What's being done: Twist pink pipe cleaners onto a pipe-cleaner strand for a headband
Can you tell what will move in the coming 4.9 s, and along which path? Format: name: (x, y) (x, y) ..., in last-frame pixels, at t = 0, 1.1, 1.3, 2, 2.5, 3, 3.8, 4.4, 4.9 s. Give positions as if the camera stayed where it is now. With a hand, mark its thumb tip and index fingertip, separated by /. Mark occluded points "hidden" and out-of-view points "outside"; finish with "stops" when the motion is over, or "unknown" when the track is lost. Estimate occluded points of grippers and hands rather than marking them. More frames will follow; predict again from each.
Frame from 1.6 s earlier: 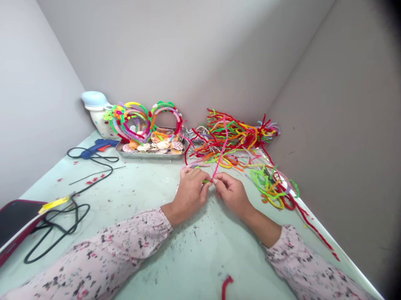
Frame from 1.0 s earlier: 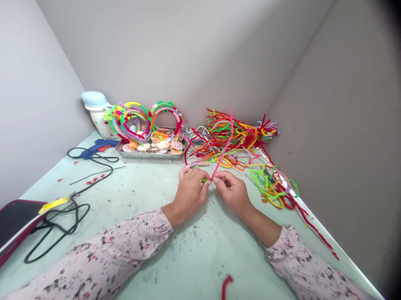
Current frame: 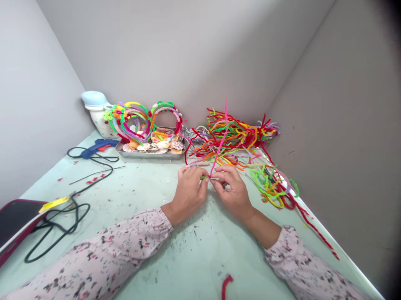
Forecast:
pink pipe cleaner: (223, 140) (217, 148) (217, 142) (213, 150) (208, 152) stops

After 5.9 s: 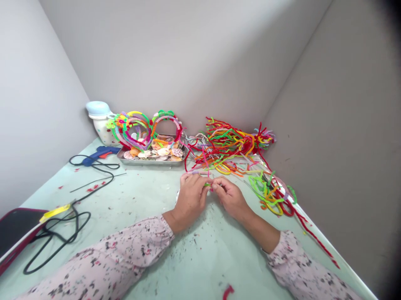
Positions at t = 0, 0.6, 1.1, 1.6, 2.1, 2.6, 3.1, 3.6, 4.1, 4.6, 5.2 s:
pink pipe cleaner: (206, 161) (206, 163) (206, 162) (206, 164) (211, 170) (210, 169) (213, 167) (217, 165) (213, 165) (231, 176) (252, 207)
green and lavender pipe-cleaner headband strand: (207, 184) (205, 182) (203, 178) (203, 180) (203, 181) (196, 177) (196, 176) (195, 175) (194, 176) (192, 175) (199, 180)
left hand: (208, 187)/(214, 182) (206, 183)/(212, 180) (203, 181)/(208, 181) (204, 182)/(208, 182) (204, 182)/(208, 181) (199, 178)/(203, 175) (200, 178)/(203, 176) (198, 176)/(201, 175) (199, 175)/(202, 175) (197, 173)/(200, 173) (204, 179)/(207, 179)
right hand: (214, 185)/(213, 189) (222, 178)/(222, 178) (217, 182)/(212, 181) (210, 187)/(206, 185) (209, 188)/(206, 186) (209, 189)/(206, 186) (211, 186)/(211, 186) (215, 186)/(213, 185) (219, 185)/(215, 181) (220, 185)/(222, 185) (213, 188)/(214, 180)

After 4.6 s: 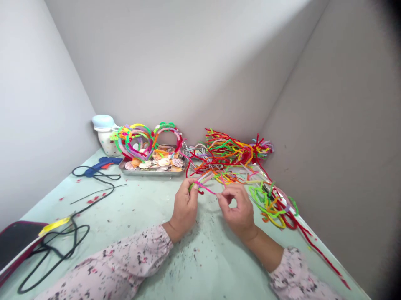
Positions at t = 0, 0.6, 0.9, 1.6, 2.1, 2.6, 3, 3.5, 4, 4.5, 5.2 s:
pink pipe cleaner: (231, 187) (253, 219) (254, 227) (236, 235) (236, 237) (236, 237) (236, 238) (230, 239) (236, 238) (247, 230) (272, 207)
green and lavender pipe-cleaner headband strand: (192, 186) (199, 191) (202, 195) (199, 192) (200, 194) stops
left hand: (197, 184)/(200, 184) (204, 190)/(207, 190) (206, 194)/(211, 194) (204, 194)/(206, 192) (204, 195)/(208, 196) (205, 196)/(210, 198) (205, 197)/(209, 198) (205, 197)/(211, 197) (205, 195)/(208, 194) (205, 197)/(207, 196) (205, 198)/(208, 198)
right hand: (220, 196)/(222, 196) (213, 199)/(214, 191) (217, 197)/(215, 192) (210, 196)/(208, 193) (211, 198)/(208, 197) (213, 199)/(207, 199) (212, 199)/(208, 198) (212, 198)/(210, 198) (211, 196)/(209, 193) (210, 198)/(209, 195) (210, 198)/(210, 198)

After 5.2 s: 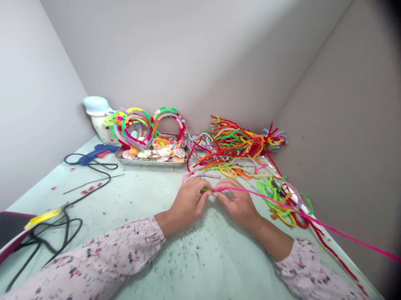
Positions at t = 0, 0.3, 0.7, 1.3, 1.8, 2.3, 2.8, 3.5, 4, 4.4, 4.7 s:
pink pipe cleaner: (288, 207) (289, 203) (291, 206) (291, 203) (282, 183) (281, 186) (277, 180) (271, 178) (264, 174) (261, 170) (284, 201)

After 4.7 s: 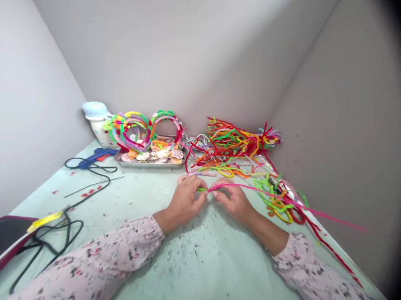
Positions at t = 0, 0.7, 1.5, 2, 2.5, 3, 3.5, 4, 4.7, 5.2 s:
pink pipe cleaner: (279, 197) (254, 166) (252, 165) (253, 152) (264, 154) (269, 151) (248, 147) (247, 149) (235, 154) (227, 166)

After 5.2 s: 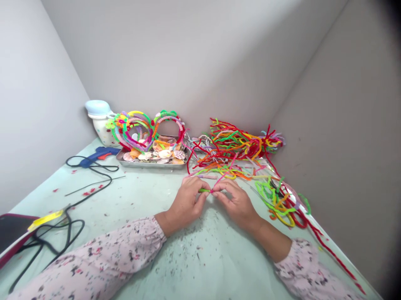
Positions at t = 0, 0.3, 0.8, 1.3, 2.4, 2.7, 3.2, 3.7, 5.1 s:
pink pipe cleaner: (229, 167) (227, 170) (226, 171) (226, 173) (221, 172) (221, 171) (220, 172) (219, 168) (226, 176)
green and lavender pipe-cleaner headband strand: (205, 191) (205, 190) (205, 190) (206, 191) (205, 189) (203, 187) (203, 187) (198, 183) (206, 191)
left hand: (207, 193)/(210, 194) (207, 192)/(211, 193) (206, 193)/(210, 193) (207, 194)/(211, 194) (207, 191)/(210, 191) (207, 190)/(212, 187) (208, 189)/(211, 190) (204, 184)/(207, 184) (212, 194)/(214, 194)
right hand: (215, 193)/(213, 192) (215, 193)/(215, 190) (214, 192)/(214, 191) (214, 194)/(213, 195) (217, 190)/(216, 186) (218, 187)/(216, 185) (217, 190)/(215, 187) (222, 185)/(224, 183) (221, 190)/(217, 193)

